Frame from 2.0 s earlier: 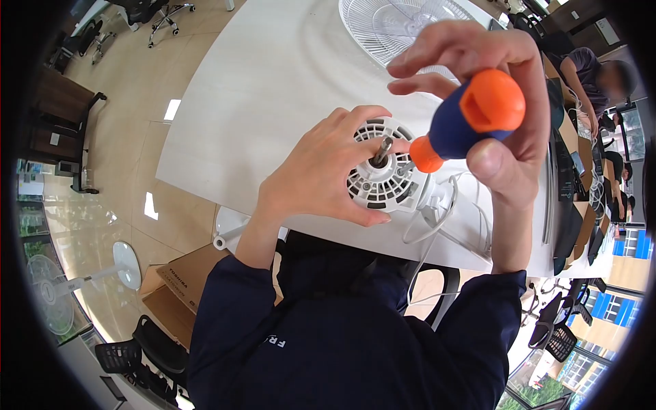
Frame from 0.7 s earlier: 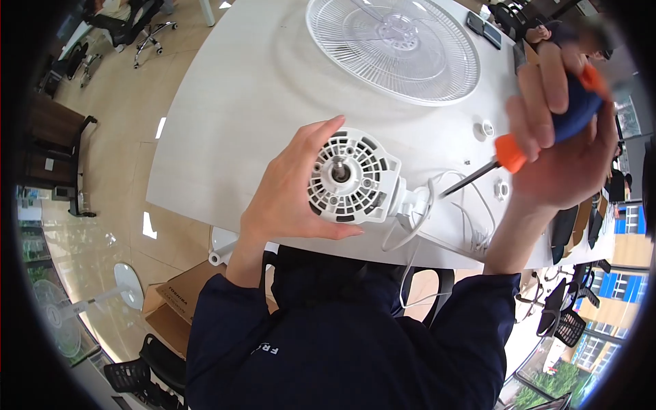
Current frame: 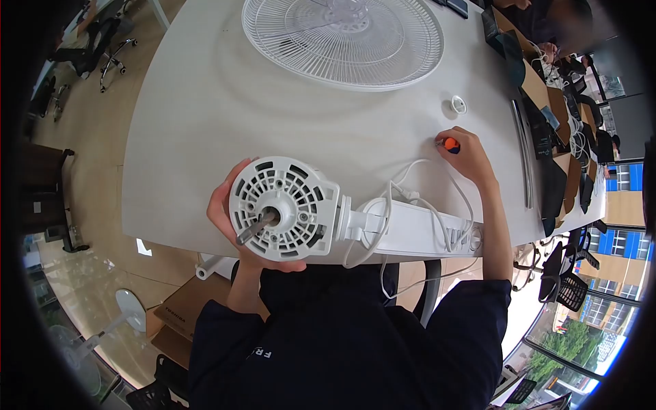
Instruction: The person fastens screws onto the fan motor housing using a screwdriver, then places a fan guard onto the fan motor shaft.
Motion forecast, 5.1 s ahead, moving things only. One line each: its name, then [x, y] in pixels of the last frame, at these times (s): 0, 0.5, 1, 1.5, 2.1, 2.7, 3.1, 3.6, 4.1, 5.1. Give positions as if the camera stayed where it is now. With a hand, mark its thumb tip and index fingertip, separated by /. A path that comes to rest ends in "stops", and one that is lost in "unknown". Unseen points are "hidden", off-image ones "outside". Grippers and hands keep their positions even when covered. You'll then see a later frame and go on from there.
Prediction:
orange and blue screwdriver: [451, 146] [456, 142] [425, 144] [326, 189] [335, 189] [337, 190] [335, 184] [329, 173] [321, 161] [345, 167]
small metal screw: [438, 142] [436, 143] [380, 156] [206, 206] [203, 207] [208, 206] [201, 207] [200, 204] [192, 208] [172, 218]
left hand: [307, 267]/[219, 182] [316, 273]/[230, 195] [330, 261]/[245, 180] [328, 259]/[251, 179] stops
right hand: [443, 149]/[441, 140] [449, 146]/[453, 142] [385, 155]/[380, 145] [309, 191]/[294, 179] [323, 198]/[298, 187] [325, 205]/[298, 185] [316, 200]/[295, 181] [303, 184]/[297, 174] [304, 187]/[302, 161] [462, 246]/[397, 67]

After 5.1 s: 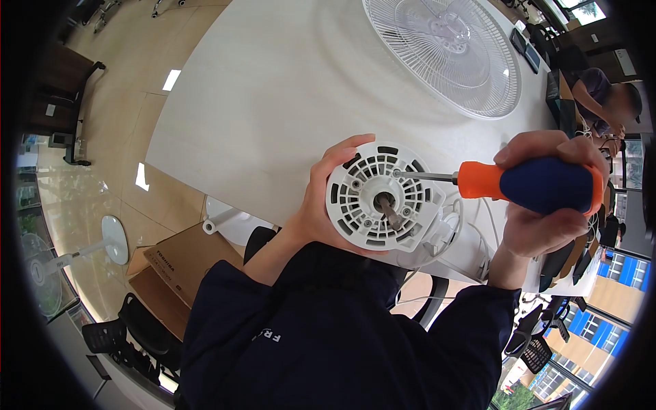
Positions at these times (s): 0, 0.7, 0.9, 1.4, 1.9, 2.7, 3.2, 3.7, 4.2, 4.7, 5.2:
white fan motor housing with control column: [381, 197] [386, 185] [385, 185] [381, 184] [381, 186] [382, 185] [380, 186] [379, 186] [384, 185] stops
orange and blue screwdriver: [507, 182] [472, 184] [479, 134] [480, 132] [507, 151] [506, 135] [505, 124] [510, 157] [510, 158] [511, 130] [504, 141]
small metal screw: [396, 172] [417, 201] [421, 192] [446, 188] hidden hidden [439, 196] [441, 199] [443, 202] [445, 206] [440, 209]
left hand: [380, 255]/[353, 151] [387, 242]/[361, 138] [386, 244]/[355, 136] [382, 240]/[346, 131] [380, 245]/[348, 135] [382, 241]/[354, 141] unknown
right hand: [580, 252]/[558, 132] [456, 223]/[477, 105] [436, 156]/[460, 87] [445, 166]/[477, 102] [444, 171]/[478, 106] unknown

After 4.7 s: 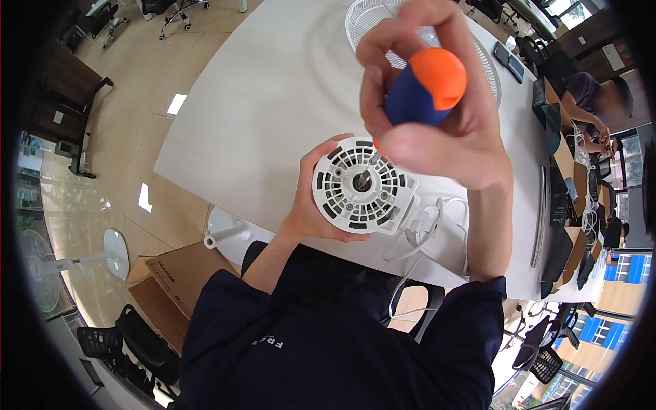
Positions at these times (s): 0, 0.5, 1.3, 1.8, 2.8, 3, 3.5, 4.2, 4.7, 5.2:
orange and blue screwdriver: [416, 97] [412, 107] [378, 123] [425, 133] [479, 184] [486, 177] [369, 122] [351, 150] [354, 146] [354, 143]
right hand: [418, 112]/[361, 56] [457, 92]/[352, 60] [344, 174]/[358, 96] [369, 181]/[408, 99] [474, 188]/[479, 187] [478, 183]/[482, 181] [357, 154]/[359, 147] [352, 174]/[354, 162] [353, 177]/[354, 164] [350, 171]/[356, 159]

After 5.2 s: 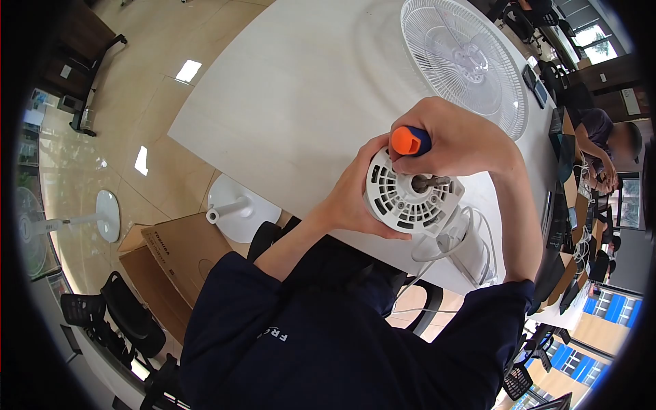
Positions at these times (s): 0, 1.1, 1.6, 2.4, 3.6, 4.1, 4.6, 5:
orange and blue screwdriver: [410, 141] [497, 106] [478, 106] [479, 114] [472, 140] [473, 136] [493, 143] [474, 133]
left hand: [403, 240]/[394, 136] [406, 244]/[394, 164] [404, 244]/[393, 172] [406, 243]/[392, 173] [400, 241]/[390, 159] [402, 240]/[390, 158] [396, 241]/[390, 156] [391, 239]/[388, 150]
right hand: [403, 169]/[407, 158] [504, 110]/[470, 71] [510, 96]/[476, 42] [498, 122]/[479, 53] [442, 181]/[458, 93] [436, 175]/[456, 98] [457, 172]/[476, 107] [437, 134]/[469, 118]

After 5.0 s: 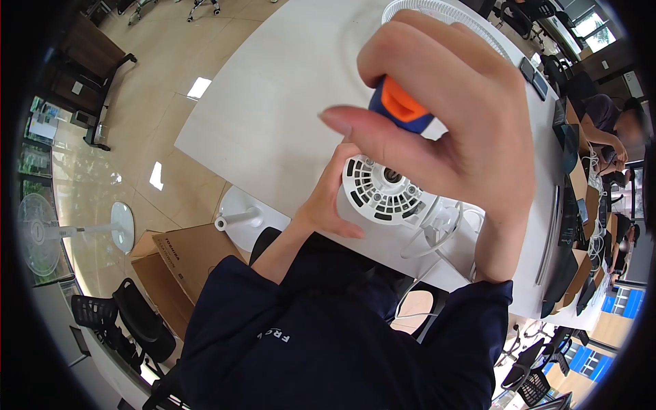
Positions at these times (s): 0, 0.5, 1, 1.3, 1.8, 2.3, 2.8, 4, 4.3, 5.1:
orange and blue screwdriver: [400, 106] [353, 116] [376, 109] [399, 87] [385, 103] [381, 106] [391, 97] [386, 95] [393, 92] [434, 112]
left hand: [373, 235]/[368, 148] [374, 162]/[372, 137] [373, 157]/[376, 143] [375, 162]/[377, 135] [374, 158]/[377, 133] [375, 158]/[381, 141] [371, 165]/[363, 128] [357, 163]/[358, 134] [355, 153]/[359, 127] [362, 147]/[378, 141]
right hand: [364, 113]/[386, 90] [332, 180]/[298, 118] [388, 79]/[339, 98] [368, 97]/[332, 72] [412, 62]/[342, 49] [393, 127]/[335, 62] [363, 128]/[330, 56] [364, 140]/[343, 78] [380, 160]/[348, 103] [421, 153]/[423, 85]

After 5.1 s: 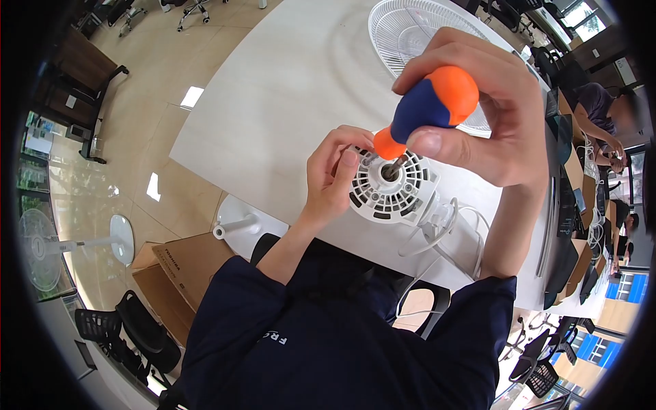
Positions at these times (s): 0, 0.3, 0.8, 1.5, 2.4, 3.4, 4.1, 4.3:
white fan motor housing with control column: [392, 181] [389, 182] [386, 186] [383, 178] [340, 185] [354, 174] [391, 174] [391, 176]
orange and blue screwdriver: [420, 113] [411, 100] [409, 99] [524, 196] [499, 216] [511, 208] stops
left hand: [353, 151]/[369, 143] [352, 151]/[367, 148] [354, 152]/[363, 150] [339, 152]/[339, 179] [273, 144]/[304, 134] [289, 140]/[323, 144] [389, 212]/[388, 152] [390, 212]/[385, 159]
right hand: [408, 155]/[407, 87] [391, 150]/[395, 84] [377, 155]/[389, 87] [528, 207]/[522, 186] [491, 228]/[497, 215] [510, 225]/[514, 213] [513, 222]/[520, 213] [514, 221]/[520, 213]

